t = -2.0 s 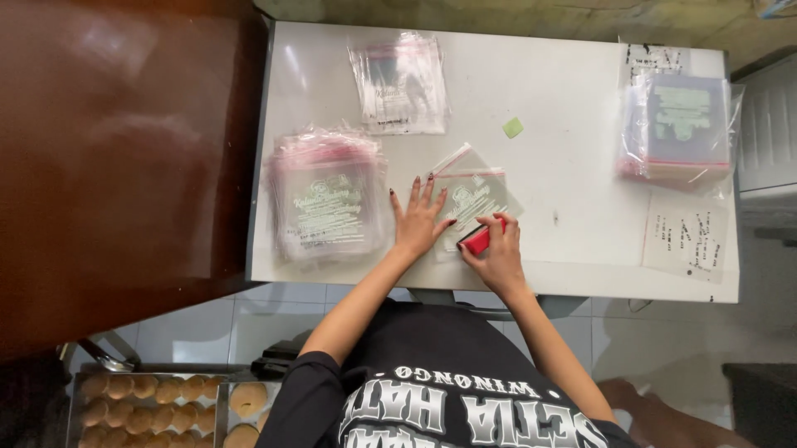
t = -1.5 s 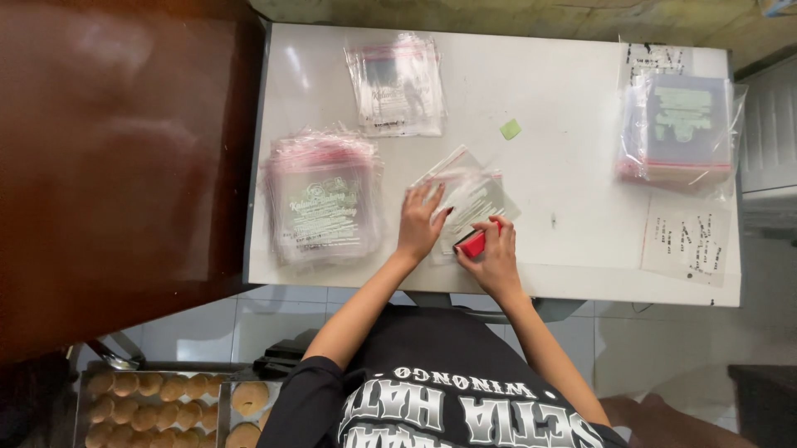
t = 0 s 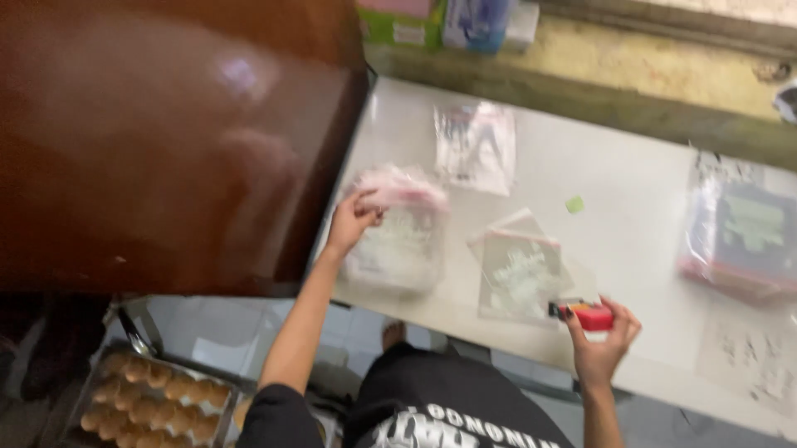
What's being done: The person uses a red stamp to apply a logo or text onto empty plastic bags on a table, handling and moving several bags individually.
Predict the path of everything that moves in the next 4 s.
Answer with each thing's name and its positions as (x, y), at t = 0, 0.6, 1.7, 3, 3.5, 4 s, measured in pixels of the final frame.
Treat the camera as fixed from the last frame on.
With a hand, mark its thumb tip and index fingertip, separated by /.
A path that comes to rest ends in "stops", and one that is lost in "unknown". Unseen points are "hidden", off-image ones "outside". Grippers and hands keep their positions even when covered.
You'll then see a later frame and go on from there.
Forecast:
red self-inking stamp: (584, 316) (564, 303) (541, 306) (596, 313) (578, 312) (554, 290)
clear plastic bag with green print: (522, 276) (522, 276) (527, 281) (499, 248) (392, 243) (392, 235)
left hand: (377, 212)/(380, 190) (378, 213)/(358, 175) (501, 256)/(499, 251) (464, 225)/(476, 212) (368, 211)/(369, 192) (372, 207)/(358, 168)
right hand: (570, 312)/(603, 296) (552, 304)/(586, 287) (519, 315)/(541, 294) (588, 315)/(616, 298) (569, 313)/(592, 295) (544, 296)/(565, 273)

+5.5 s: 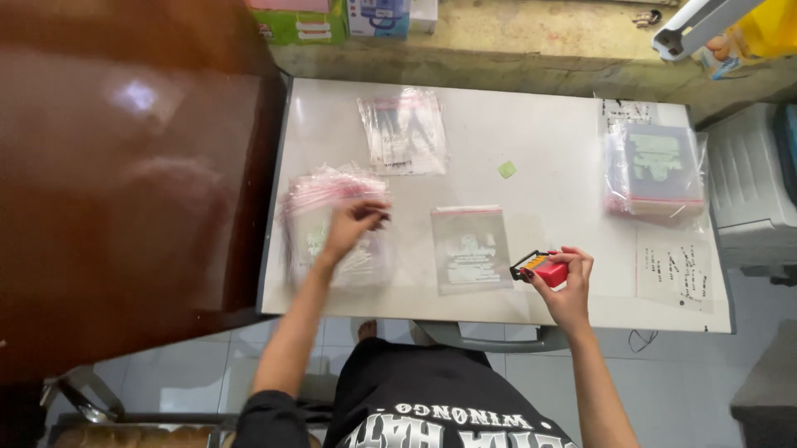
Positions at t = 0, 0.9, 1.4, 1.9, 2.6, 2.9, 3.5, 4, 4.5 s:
red self-inking stamp: (542, 269) (480, 291) (497, 330) (513, 340) (534, 278) (551, 262) (546, 247) (578, 216) (520, 240)
clear plastic bag with green print: (471, 249) (471, 249) (483, 248) (490, 227) (496, 246) (497, 245) (499, 230) (502, 236) (483, 230)
left hand: (377, 217)/(385, 209) (436, 230)/(437, 217) (458, 218)/(453, 215) (455, 205)/(451, 201) (460, 235)/(463, 223) (456, 229)/(452, 232) (475, 230)/(466, 228) (475, 239)/(466, 233) (438, 224)/(435, 217)
right hand: (529, 276)/(550, 260) (461, 291)/(484, 282) (479, 325)/(506, 320) (496, 337)/(525, 335) (522, 283)/(542, 264) (539, 269)/(557, 247) (537, 257)/(551, 233) (611, 208)/(579, 197) (515, 247)/(523, 221)

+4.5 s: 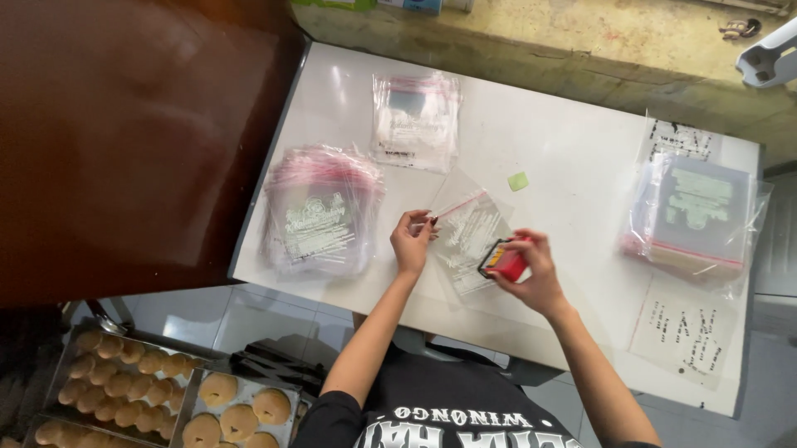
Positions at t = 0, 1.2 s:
red self-inking stamp: (504, 261) (539, 258)
left hand: (430, 221)/(428, 213) (388, 218)/(385, 210)
right hand: (498, 268)/(513, 242) (529, 264)/(550, 243)

